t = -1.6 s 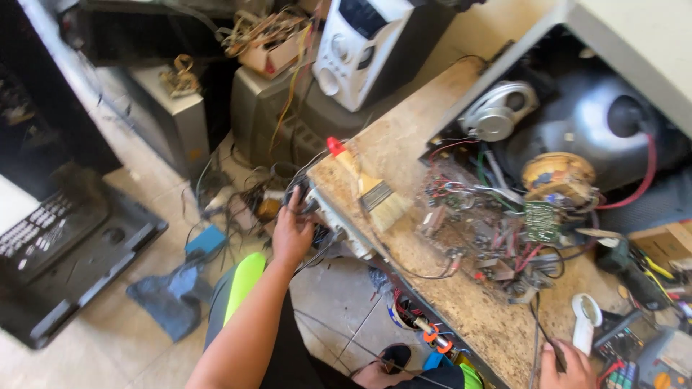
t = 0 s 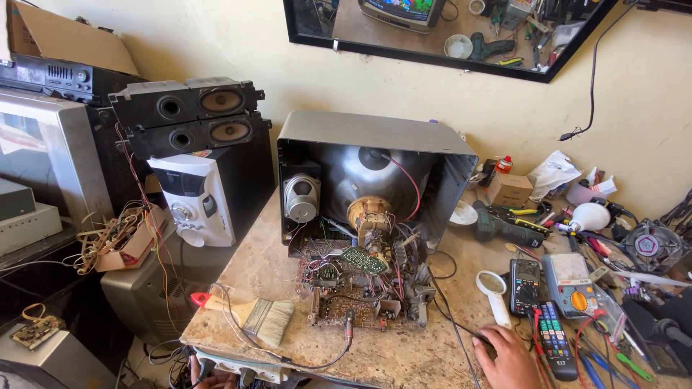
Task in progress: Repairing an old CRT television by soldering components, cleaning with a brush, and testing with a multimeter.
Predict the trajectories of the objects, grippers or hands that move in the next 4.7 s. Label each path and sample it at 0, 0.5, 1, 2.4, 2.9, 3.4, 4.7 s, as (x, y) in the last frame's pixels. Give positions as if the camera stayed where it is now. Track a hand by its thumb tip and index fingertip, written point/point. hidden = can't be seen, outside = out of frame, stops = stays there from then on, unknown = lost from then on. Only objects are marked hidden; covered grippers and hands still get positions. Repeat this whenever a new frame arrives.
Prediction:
black power plug with cord: hidden hidden (205, 365) hidden hidden hidden (195, 353)

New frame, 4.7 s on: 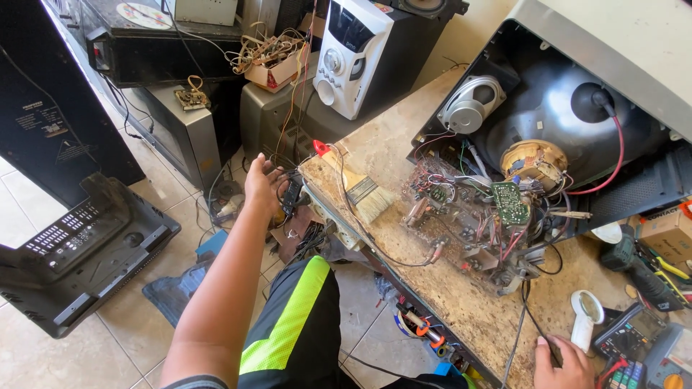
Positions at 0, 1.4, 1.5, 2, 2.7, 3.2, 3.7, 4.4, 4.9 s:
left hand: (261, 157)/(271, 162) (307, 183)/(286, 180) (307, 183)/(285, 180) (295, 172)/(281, 177) (309, 172)/(283, 177) (309, 173)/(283, 175) (307, 175)/(293, 181) (302, 169)/(290, 178) (303, 167)/(287, 179)
right hand: (543, 340)/(548, 339) (539, 340)/(547, 338) (539, 340)/(547, 338) (539, 338)/(546, 337) (539, 339)/(544, 338) (539, 335)/(541, 335) (530, 341)/(536, 333) (519, 339)/(530, 331) (521, 336)/(541, 324)

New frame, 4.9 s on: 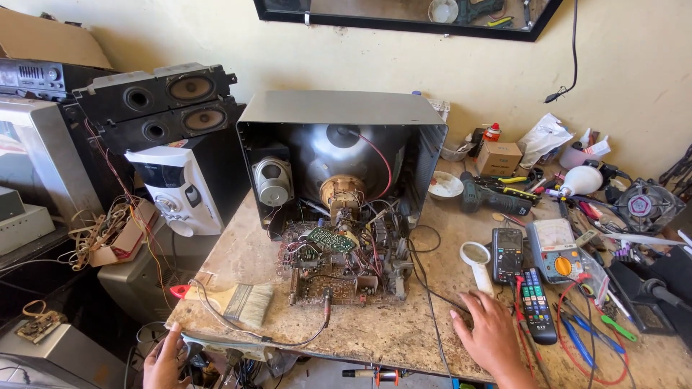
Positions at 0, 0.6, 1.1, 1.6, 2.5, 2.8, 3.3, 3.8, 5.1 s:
right hand: (454, 316)/(461, 293) (454, 316)/(457, 302) (454, 315)/(467, 299) (453, 312)/(470, 302) (457, 312)/(469, 310) stops

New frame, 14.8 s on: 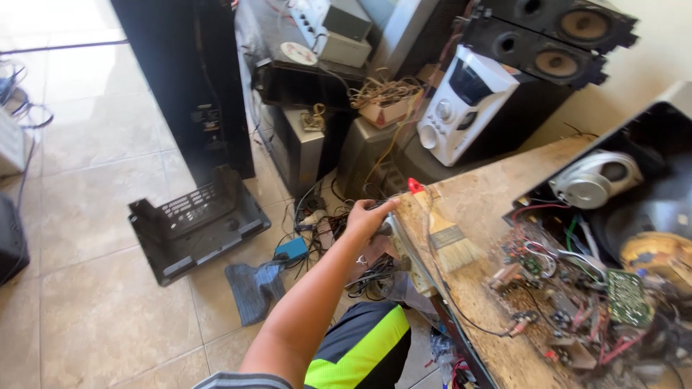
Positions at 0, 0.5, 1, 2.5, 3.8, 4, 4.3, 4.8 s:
black power plug with cord: (376, 205) (376, 209) (385, 217) (379, 216) stops

